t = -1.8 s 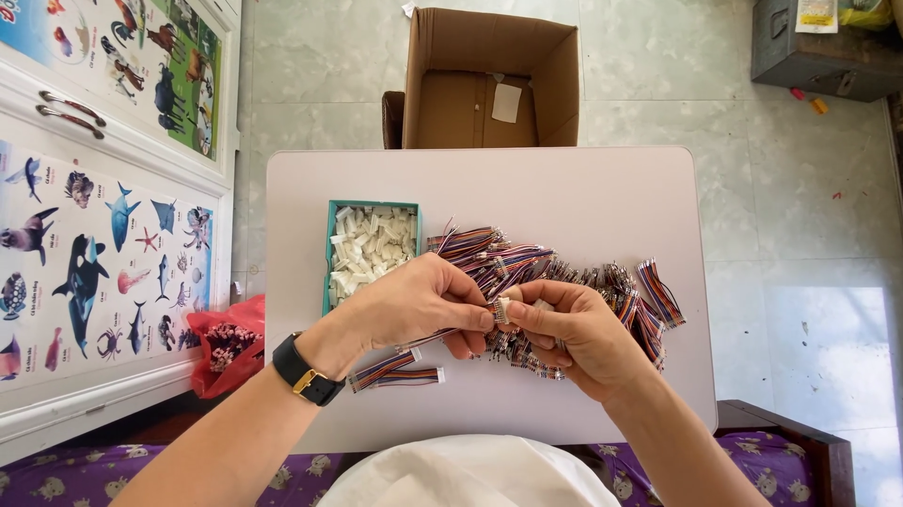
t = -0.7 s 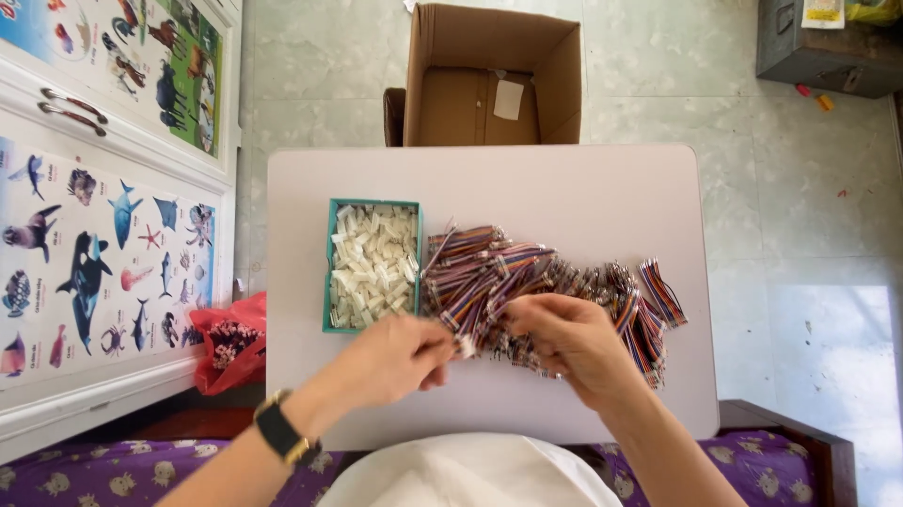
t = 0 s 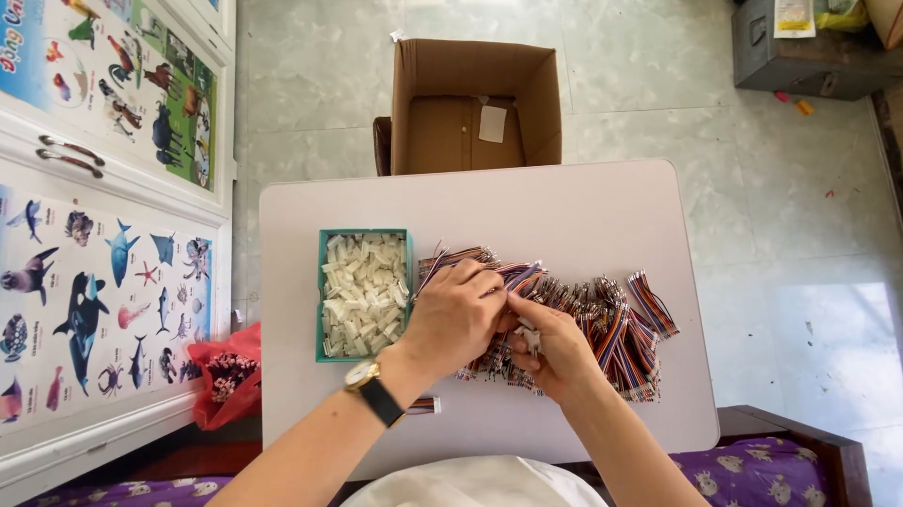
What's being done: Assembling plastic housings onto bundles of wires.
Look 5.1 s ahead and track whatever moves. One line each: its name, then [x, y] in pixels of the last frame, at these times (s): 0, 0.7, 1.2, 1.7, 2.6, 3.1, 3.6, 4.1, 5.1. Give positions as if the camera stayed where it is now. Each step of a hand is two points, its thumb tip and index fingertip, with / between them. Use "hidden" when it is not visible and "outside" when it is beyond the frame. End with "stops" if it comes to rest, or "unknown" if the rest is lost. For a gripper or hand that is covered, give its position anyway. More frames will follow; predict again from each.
multicolored ribbon wire bundle: [508, 286] [505, 289] [475, 307] [476, 366] [462, 370] [455, 353] [419, 378] stops
white plastic connector housing: hidden hidden hidden hidden [495, 310] [489, 338] [492, 346] stops
handful of white plastic housings: [529, 338] [531, 364] hidden hidden [532, 353] [532, 364] [542, 369] stops
left hand: [497, 306]/[498, 295] [506, 316]/[527, 311] [468, 277]/[490, 277] [499, 332]/[518, 336] [487, 349]/[501, 352] [476, 354]/[491, 355] [470, 355]/[472, 369] stops
right hand: [517, 295]/[513, 315] [515, 327]/[509, 348] [485, 354]/[495, 385] [509, 303]/[498, 317] [508, 326]/[490, 313] [502, 336]/[485, 320] [508, 345]/[498, 344] stops

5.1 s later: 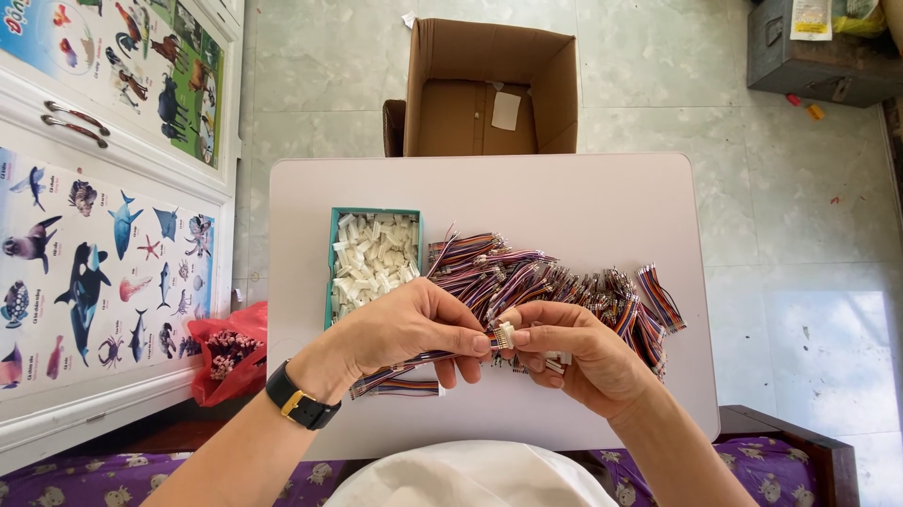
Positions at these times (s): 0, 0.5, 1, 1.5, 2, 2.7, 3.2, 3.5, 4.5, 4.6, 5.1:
multicolored ribbon wire bundle: [423, 359] [422, 354] [424, 354] [478, 329] [479, 330] [463, 342] [428, 390] [408, 418] stops
multicolored ribbon wire bundle: hidden hidden hidden hidden hidden hidden hidden hidden [500, 278] [493, 290] [499, 362]
white plastic connector housing: [504, 335] [500, 330] [498, 333] [497, 325] [495, 325] [484, 344] [446, 384] [425, 406] stops
handful of white plastic housings: [553, 363] [548, 361] [551, 358] [532, 325] [527, 325] [512, 342] [518, 340] [520, 340] [535, 337] [536, 337] hidden
left hand: [484, 340]/[482, 356] [483, 337]/[481, 352] [484, 337]/[485, 350] [489, 334]/[483, 347] [482, 336]/[474, 352] [469, 347]/[468, 365] [440, 370]/[426, 366] [479, 248]/[471, 250] [506, 308]/[522, 301] [504, 299]/[515, 296] [530, 344]/[543, 352]
right hand: [519, 333]/[506, 325] [514, 328]/[503, 322] [511, 333]/[504, 323] [500, 333]/[499, 324] [494, 334]/[494, 326] [487, 354]/[487, 346] [504, 327]/[497, 344] [508, 311]/[491, 314] [512, 320]/[502, 329] [506, 326]/[500, 339] [538, 298]/[515, 307]

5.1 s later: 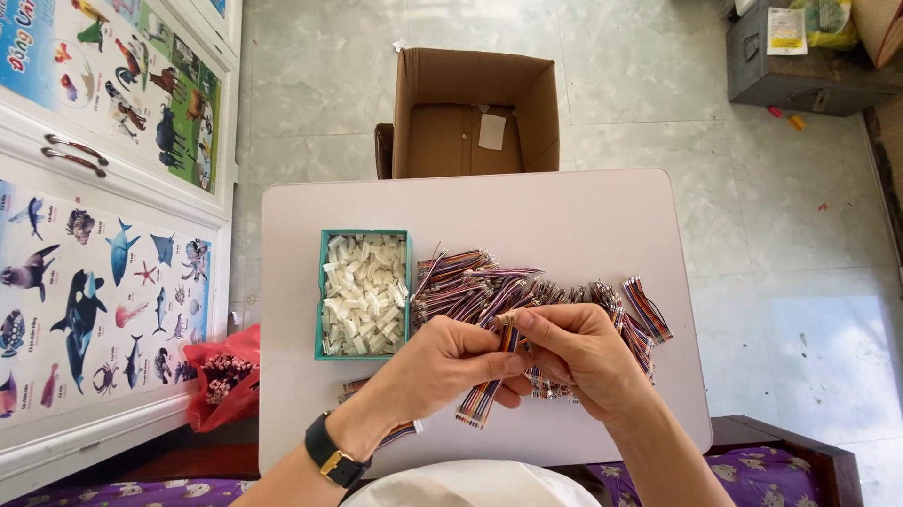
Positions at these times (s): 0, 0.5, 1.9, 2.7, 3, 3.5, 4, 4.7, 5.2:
multicolored ribbon wire bundle: [488, 377] [477, 372] [478, 353] [420, 379] [419, 379] [476, 351] [465, 355] hidden hidden
multicolored ribbon wire bundle: hidden hidden hidden hidden hidden hidden hidden [492, 286] [495, 308]
white plastic connector housing: hidden hidden [502, 342] [497, 352] [493, 352] [489, 348] [476, 350] hidden hidden
handful of white plastic housings: hidden hidden hidden [546, 375] hidden hidden hidden [525, 355] hidden
left hand: [516, 358]/[530, 366] [505, 339]/[519, 347] [493, 355]/[497, 374] [481, 364]/[477, 384] [479, 363]/[476, 379] [480, 356]/[479, 373] [467, 360]/[463, 378] [487, 278]/[479, 279] [498, 323]/[511, 324]
right hand: [525, 314]/[503, 323] [520, 308]/[501, 318] [513, 348]/[500, 342] [511, 341]/[498, 337] [507, 344]/[494, 340] [496, 348]/[490, 343] [483, 354]/[478, 354] [517, 302]/[493, 313] [503, 344]/[495, 359]

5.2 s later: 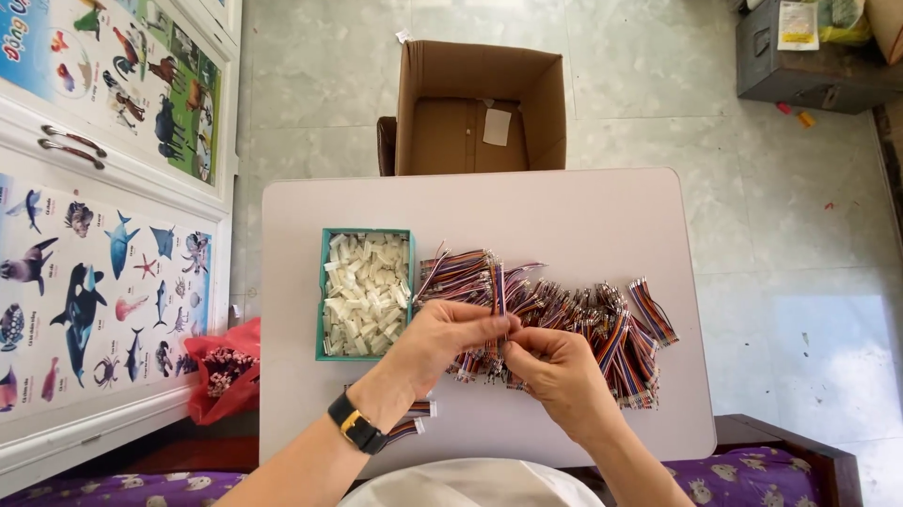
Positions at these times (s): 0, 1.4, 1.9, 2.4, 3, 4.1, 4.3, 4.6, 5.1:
multicolored ribbon wire bundle: [498, 307] [499, 345] [506, 394] [466, 376] [486, 369] [432, 385] stops
white plastic connector housing: hidden hidden hidden [510, 327] [511, 356] stops
handful of white plastic housings: hidden hidden hidden [562, 366] [550, 398] [562, 389] hidden hidden hidden
left hand: [501, 322]/[514, 323] [493, 303]/[515, 300] [527, 364]/[547, 371] [501, 341]/[514, 347] [505, 378]/[518, 384] [497, 362]/[491, 379] [495, 363]/[489, 378] stops
right hand: [506, 343]/[498, 359] [511, 388]/[511, 400] [544, 333]/[521, 331] [551, 328]/[522, 318] [522, 359]/[507, 352] [525, 348]/[506, 344] [527, 347]/[509, 341] [524, 346]/[510, 342] [522, 354]/[510, 349]

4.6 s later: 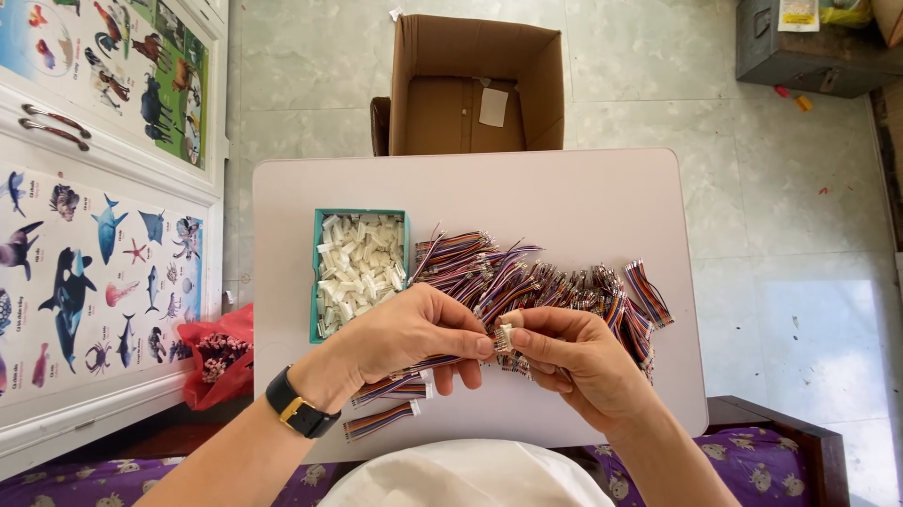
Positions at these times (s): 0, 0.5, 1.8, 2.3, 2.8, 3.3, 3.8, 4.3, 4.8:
multicolored ribbon wire bundle: [425, 366] [424, 366] [489, 342] [446, 363] [482, 335] [481, 324] [484, 326] [482, 332] hidden
left hand: [489, 343]/[484, 358] [488, 343]/[486, 356] [492, 342]/[491, 361] [486, 345]/[481, 365] [486, 337]/[472, 357] [482, 334]/[473, 337] [480, 337]/[474, 329] [477, 351]/[473, 348] [500, 306]/[485, 302]
right hand: [520, 329]/[506, 326] [519, 337]/[506, 333] [520, 332]/[510, 326] [506, 346]/[499, 337] [502, 334]/[493, 331] [504, 327]/[495, 325] [513, 324]/[506, 323] [502, 332]/[494, 334] [527, 320]/[519, 328]

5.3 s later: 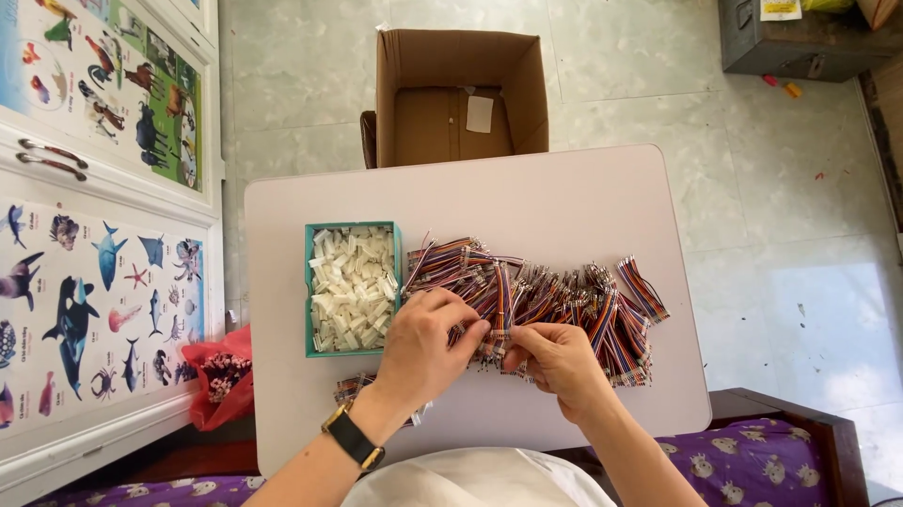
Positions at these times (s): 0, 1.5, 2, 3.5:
multicolored ribbon wire bundle: [501, 307] [514, 393] stops
multicolored ribbon wire bundle: hidden [511, 289] [499, 358] [465, 389]
left hand: [488, 333]/[477, 325] [522, 300]/[534, 301] [519, 326]/[534, 334] [492, 364]/[504, 368]
right hand: [516, 328]/[512, 348] [528, 335]/[517, 346] [538, 299]/[516, 310] [520, 325]/[505, 311]

